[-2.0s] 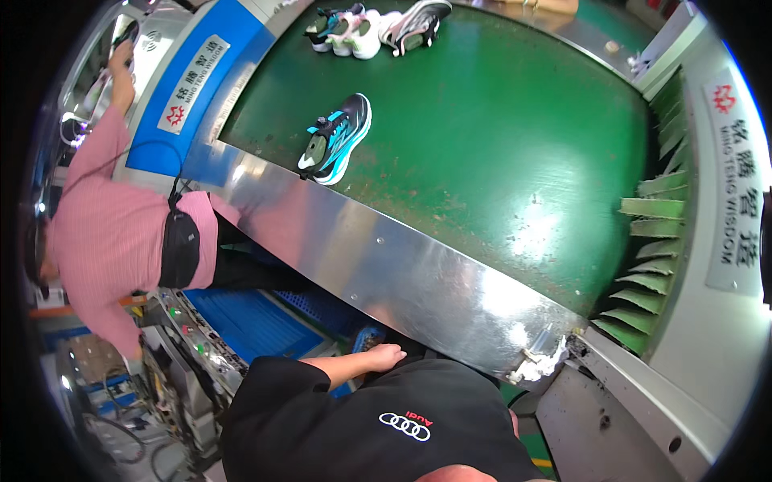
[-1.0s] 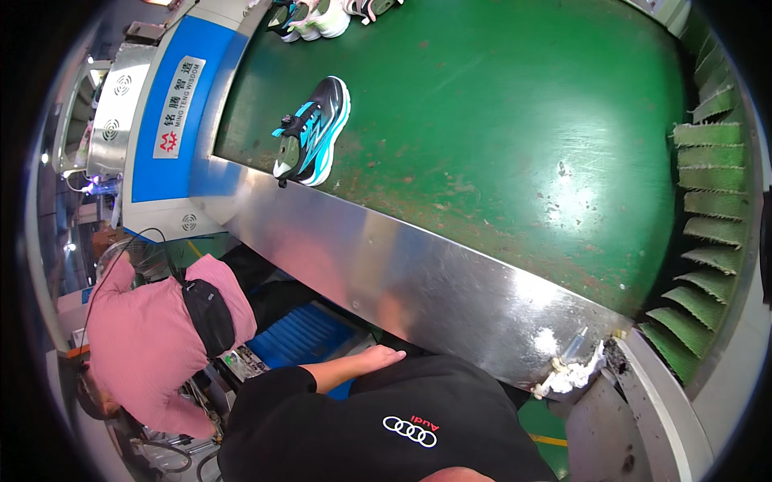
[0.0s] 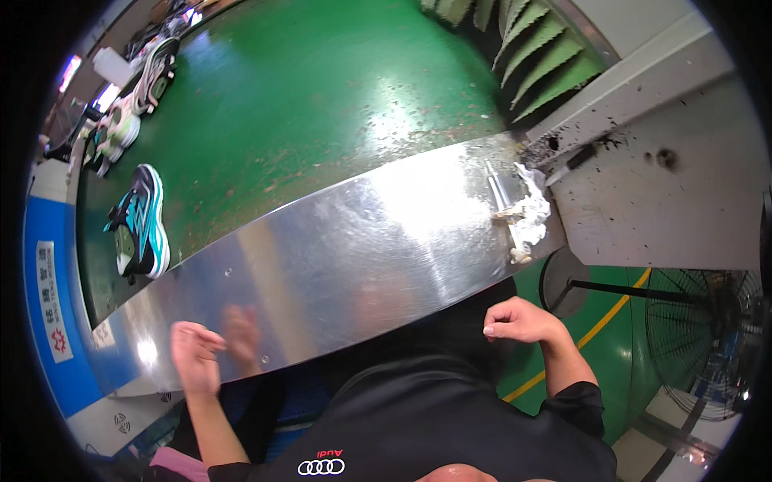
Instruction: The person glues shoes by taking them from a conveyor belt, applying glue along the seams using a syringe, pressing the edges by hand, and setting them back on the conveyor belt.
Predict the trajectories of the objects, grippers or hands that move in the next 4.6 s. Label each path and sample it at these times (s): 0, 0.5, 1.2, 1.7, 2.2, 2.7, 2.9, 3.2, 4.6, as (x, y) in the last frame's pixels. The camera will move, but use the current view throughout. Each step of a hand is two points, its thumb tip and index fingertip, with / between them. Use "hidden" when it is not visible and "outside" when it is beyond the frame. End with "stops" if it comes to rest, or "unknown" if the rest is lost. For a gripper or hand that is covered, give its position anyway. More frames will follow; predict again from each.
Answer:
black and turquoise sneaker: (140, 224) (140, 224) (140, 224) (143, 229) (145, 239) (145, 245) (148, 257) (192, 296) (249, 289)
clear glue syringe: (503, 207) (503, 207) (503, 207) (499, 244) (533, 279) (560, 326) (548, 316) (536, 299) (487, 291)
left hand: (185, 332)/(195, 332) (118, 278)/(134, 275) (131, 273)/(141, 270) (128, 270)/(138, 272) (123, 246)/(137, 256) (114, 249)/(128, 258) (123, 266)/(131, 281) (193, 338)/(213, 353) (192, 223)/(196, 221)
right hand: (485, 333)/(491, 337) (508, 284)/(506, 228) (516, 283)/(492, 215) (489, 310)/(497, 236) (533, 349)/(538, 256) (554, 403)/(566, 299) (558, 396)/(560, 292) (561, 379)/(544, 264) (482, 346)/(480, 282)

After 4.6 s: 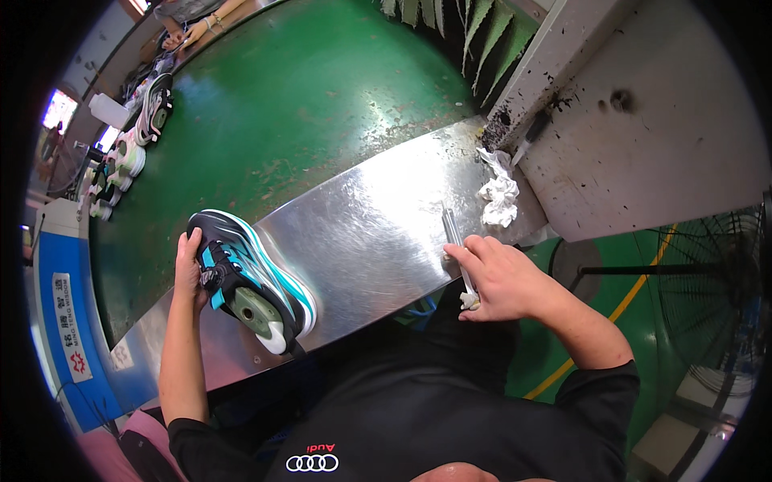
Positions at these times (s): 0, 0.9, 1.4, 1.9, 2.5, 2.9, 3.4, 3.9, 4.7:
black and turquoise sneaker: (253, 282) (271, 285) (258, 304) (256, 309) (253, 309) (253, 310) (251, 311) (252, 307) (251, 295)
clear glue syringe: (460, 255) (379, 258) (213, 288) (210, 294) (222, 292) (225, 295) (224, 296) (221, 299) (290, 290)
left hand: (198, 229)/(203, 228) (204, 257)/(223, 226) (217, 300)/(211, 249) (221, 313)/(208, 258) (216, 313)/(206, 257) (214, 312)/(206, 258) (215, 315)/(206, 259) (213, 310)/(204, 254) (190, 278)/(208, 233)
right hand: (466, 312)/(452, 247) (524, 347)/(387, 218) (279, 347)/(199, 256) (238, 339)/(200, 265) (285, 365)/(211, 267) (297, 374)/(211, 271) (284, 367)/(212, 271) (266, 360)/(220, 275) (432, 346)/(300, 272)

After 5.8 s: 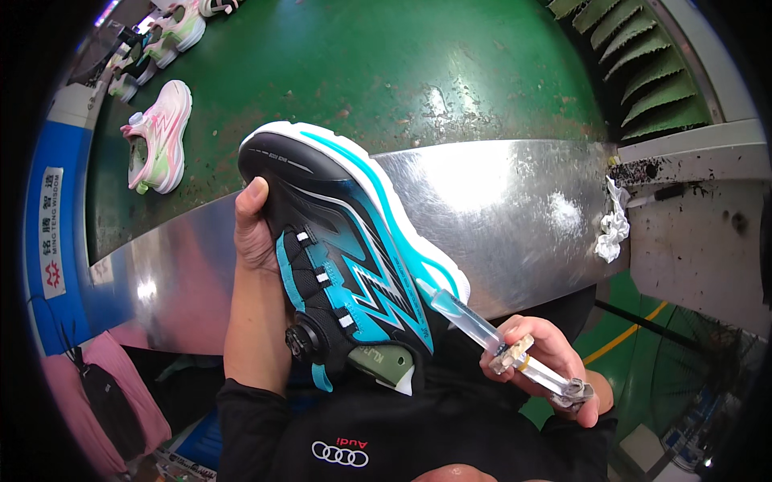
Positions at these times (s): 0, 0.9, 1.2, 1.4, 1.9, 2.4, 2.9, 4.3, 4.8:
black and turquoise sneaker: (350, 253) (349, 259) (337, 263) (319, 271) (306, 276) (317, 297) (349, 293) (416, 294) (439, 289)
clear glue syringe: (499, 346) (512, 363) (514, 356) (512, 350) (487, 347) (477, 356) (474, 364) (567, 445) (570, 433)
left hand: (252, 175)/(294, 142) (253, 167)/(293, 138) (248, 176)/(282, 156) (226, 202)/(259, 187) (216, 289)/(229, 268) (266, 361)/(263, 320) (330, 401)/(342, 349) (462, 371)/(483, 349) (491, 348)/(509, 327)
right hand: (599, 433)/(504, 335) (587, 433)/(512, 354) (581, 426)/(510, 346) (575, 421)/(510, 339) (527, 426)/(480, 334) (509, 439)/(469, 345) (509, 459)/(466, 356) outside/(564, 444) outside/(573, 435)

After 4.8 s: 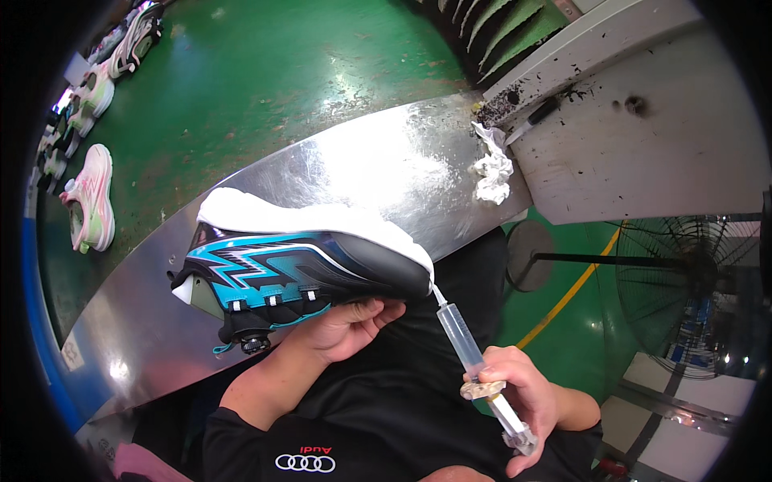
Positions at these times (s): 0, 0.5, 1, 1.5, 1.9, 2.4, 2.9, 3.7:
black and turquoise sneaker: (302, 263) (299, 246) (292, 237) (289, 238) (287, 239) (282, 282) (295, 288) hidden
clear glue syringe: (481, 375) (450, 363) (433, 364) (430, 366) (430, 365) (483, 305) (449, 243) (448, 240)
left hand: (371, 307)/(382, 283) (374, 284)/(393, 257) (359, 282)/(390, 257) unknown
right hand: (503, 477)/(479, 375) (439, 449)/(446, 378) (420, 439)/(426, 386) (413, 435)/(420, 388) (412, 434)/(420, 385) (444, 392)/(488, 303) (437, 331)/(460, 227) (441, 304)/(441, 222)

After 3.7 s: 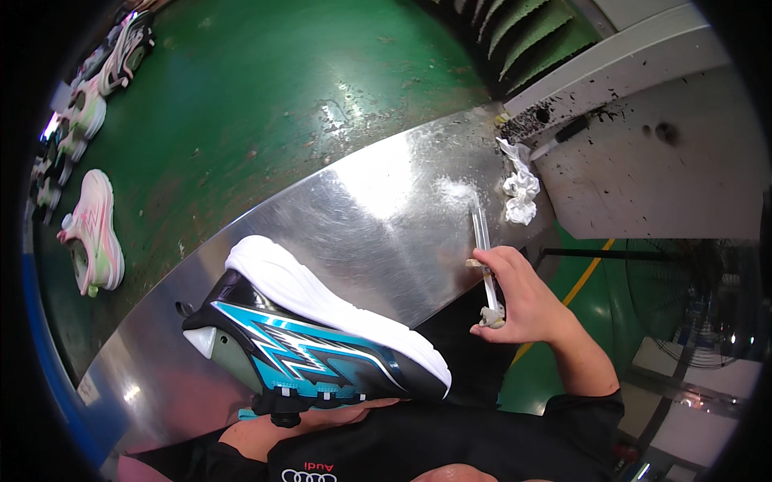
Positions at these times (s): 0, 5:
clear glue syringe: (485, 265) (484, 198)
right hand: (478, 325)/(480, 249) (505, 299)/(510, 167)

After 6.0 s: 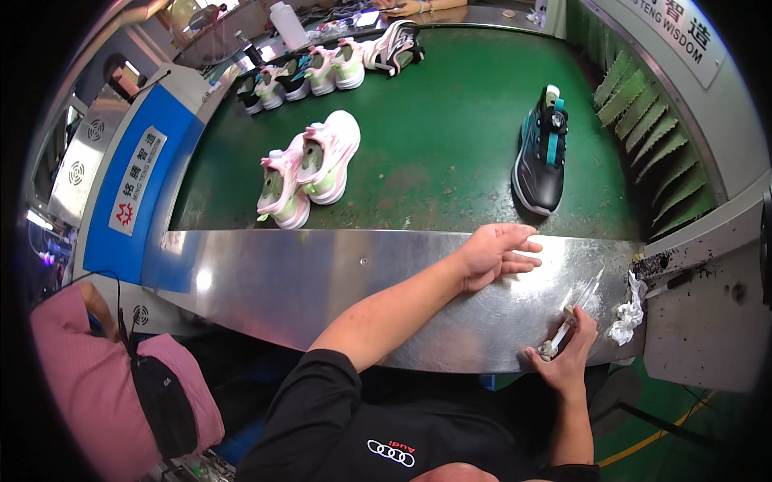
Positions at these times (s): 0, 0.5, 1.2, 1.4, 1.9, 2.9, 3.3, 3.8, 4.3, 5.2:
clear glue syringe: (572, 313) (565, 316) (566, 338) (572, 350) (572, 363) (478, 340) (471, 336) (479, 341) (492, 346) (483, 362)
pink and white sneaker: (328, 157) (329, 154) (378, 262) (393, 280) (408, 281) (411, 316) (413, 336) (405, 330) (400, 319) (398, 306)
left hand: (514, 231)/(518, 230) (321, 193)/(294, 166) (360, 323)/(336, 270) (354, 319)/(341, 265) (398, 216)/(396, 207) unknown
right hand: (527, 348)/(578, 308) (521, 351)/(570, 307) (525, 380)/(575, 325) (534, 397)/(582, 335) (552, 412)/(592, 341) (612, 424)/(472, 312) (606, 418)/(467, 310) (604, 423)/(478, 317) (592, 425)/(495, 325) (545, 448)/(484, 349)

